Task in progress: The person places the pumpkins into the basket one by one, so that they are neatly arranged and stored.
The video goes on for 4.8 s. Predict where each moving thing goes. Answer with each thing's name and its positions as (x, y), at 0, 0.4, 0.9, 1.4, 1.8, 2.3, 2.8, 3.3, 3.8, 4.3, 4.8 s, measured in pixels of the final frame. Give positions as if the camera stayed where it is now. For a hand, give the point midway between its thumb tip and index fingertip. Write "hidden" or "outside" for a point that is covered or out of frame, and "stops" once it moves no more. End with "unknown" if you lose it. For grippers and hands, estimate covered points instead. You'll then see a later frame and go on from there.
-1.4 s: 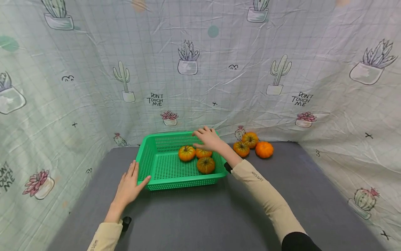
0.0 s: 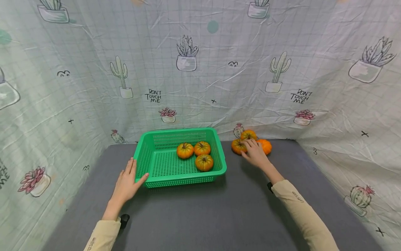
right hand: (240, 148) (243, 146) (244, 144) (238, 142) (236, 141) (236, 142) (235, 143) (237, 143) (237, 144) (234, 145) (230, 145)

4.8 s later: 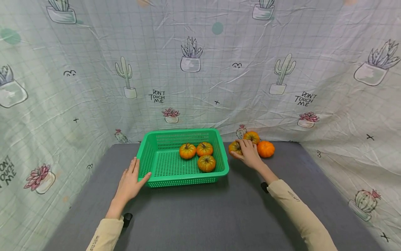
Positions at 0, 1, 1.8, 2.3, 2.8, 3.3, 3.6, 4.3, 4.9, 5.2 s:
small orange pumpkin: (237, 149) (216, 147) (195, 150) (188, 152) (187, 155) (188, 161) (188, 162) stops
right hand: (232, 146) (210, 149) (188, 152) (181, 153) (180, 156) (182, 161) (183, 162) (187, 162) (196, 158) (204, 159)

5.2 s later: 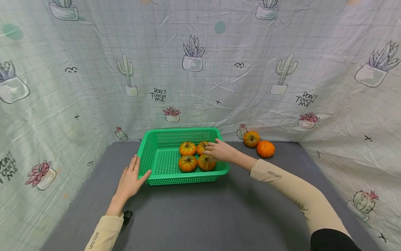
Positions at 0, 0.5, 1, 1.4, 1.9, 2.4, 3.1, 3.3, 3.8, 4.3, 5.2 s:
right hand: (204, 158) (215, 157) (228, 158) (240, 156) (253, 153) (259, 149) (258, 147) (258, 148) (259, 149) (259, 149) (264, 155)

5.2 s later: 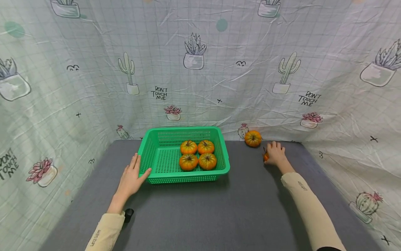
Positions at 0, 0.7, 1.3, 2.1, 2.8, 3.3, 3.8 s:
small orange pumpkin: (271, 155) (270, 156) (270, 156) (261, 154) (245, 149) (232, 145) (216, 143)
right hand: (265, 155) (265, 156) (264, 156) (254, 153) (239, 148) (225, 145) (209, 144)

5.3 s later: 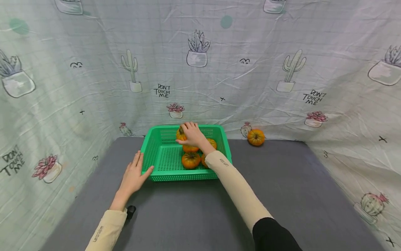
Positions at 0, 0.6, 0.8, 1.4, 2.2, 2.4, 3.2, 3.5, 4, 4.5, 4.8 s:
small orange pumpkin: (184, 135) (178, 141) (177, 141) (175, 146) stops
right hand: (176, 135) (171, 141) (170, 142) (169, 146) (174, 143) (177, 143) (180, 144) (183, 140) (196, 138) (215, 139) (227, 138)

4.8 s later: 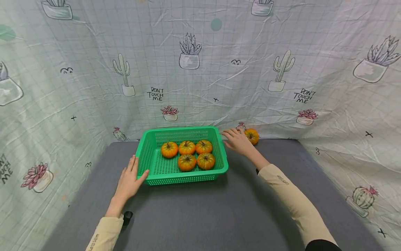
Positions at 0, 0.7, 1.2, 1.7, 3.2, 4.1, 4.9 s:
small orange pumpkin: (251, 137) (251, 137) (250, 137) (249, 136) (249, 144) (247, 144) (240, 150)
right hand: (222, 139) (244, 140) (250, 138) (249, 137) (245, 142) (243, 144) (235, 149)

